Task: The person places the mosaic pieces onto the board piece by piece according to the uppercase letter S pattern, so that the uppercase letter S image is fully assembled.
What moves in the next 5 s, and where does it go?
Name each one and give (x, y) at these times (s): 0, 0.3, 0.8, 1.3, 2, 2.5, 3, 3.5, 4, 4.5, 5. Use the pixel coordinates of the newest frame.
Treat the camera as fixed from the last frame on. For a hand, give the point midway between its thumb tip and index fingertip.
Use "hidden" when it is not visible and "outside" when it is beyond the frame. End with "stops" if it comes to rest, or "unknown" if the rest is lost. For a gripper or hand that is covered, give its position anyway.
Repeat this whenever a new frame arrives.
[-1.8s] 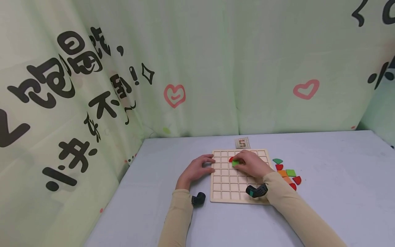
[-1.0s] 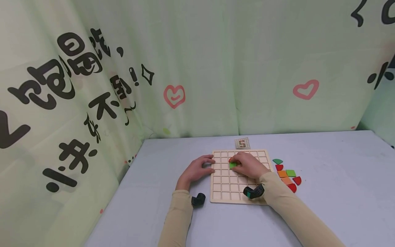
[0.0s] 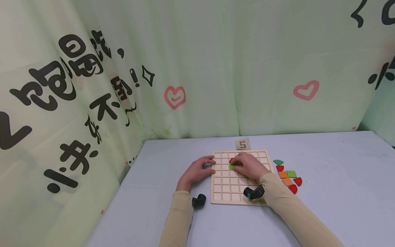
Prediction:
teal quarter-circle tile: (278, 162) (278, 162) (278, 162) (279, 162) (279, 161) (276, 161) (266, 159) (243, 166) (234, 171) stops
right hand: (236, 166) (236, 166) (251, 162) (268, 156) (280, 160) (279, 161) (269, 159) (246, 168) (237, 172) stops

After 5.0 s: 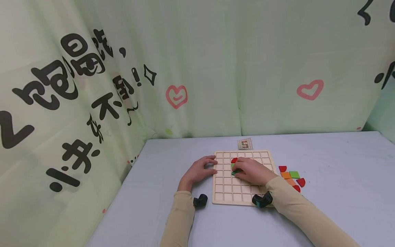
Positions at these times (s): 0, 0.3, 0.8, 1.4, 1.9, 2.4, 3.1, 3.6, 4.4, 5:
right hand: (239, 173) (238, 172) (238, 173) (238, 172) (238, 172) (238, 175) (238, 174) (238, 173) (238, 172) (247, 165)

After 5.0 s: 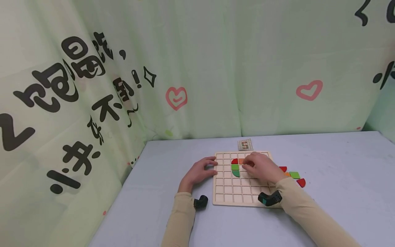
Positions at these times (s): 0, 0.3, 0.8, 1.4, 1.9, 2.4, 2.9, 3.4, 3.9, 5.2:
orange square tile: (287, 174) (287, 174) (287, 174) (287, 174) (285, 175) (284, 175) (286, 173) (286, 170) (281, 166) (248, 174)
right hand: (247, 166) (269, 157) (290, 163) (290, 174) (287, 174) (287, 175) (287, 174) (286, 170) (280, 166) (249, 173)

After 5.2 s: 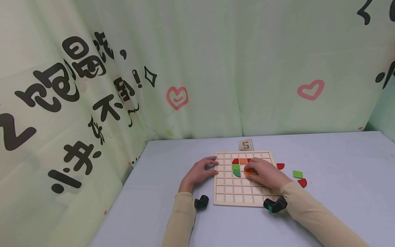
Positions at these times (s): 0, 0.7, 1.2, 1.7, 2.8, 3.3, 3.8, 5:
right hand: (249, 173) (246, 174) (247, 173) (247, 173) (288, 164) (294, 166) (296, 166) (285, 170)

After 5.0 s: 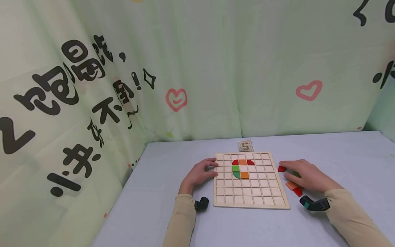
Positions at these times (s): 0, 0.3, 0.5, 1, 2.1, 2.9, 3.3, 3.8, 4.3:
red quarter-circle tile: (281, 169) (283, 173) (283, 175) (285, 171) (284, 168) (259, 172) (253, 174) stops
right hand: (285, 171) (284, 174) (284, 175) (285, 172) (285, 168) (260, 172) (255, 173) stops

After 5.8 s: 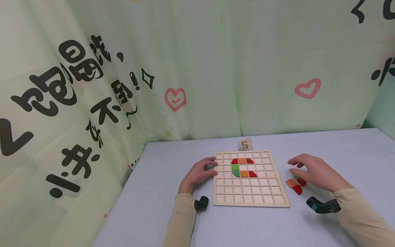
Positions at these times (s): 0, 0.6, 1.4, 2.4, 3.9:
light green square tile: (296, 176) (297, 174) (296, 174) (294, 172) (260, 178)
right hand: (291, 168) (301, 174) (297, 174) (295, 173) (260, 178)

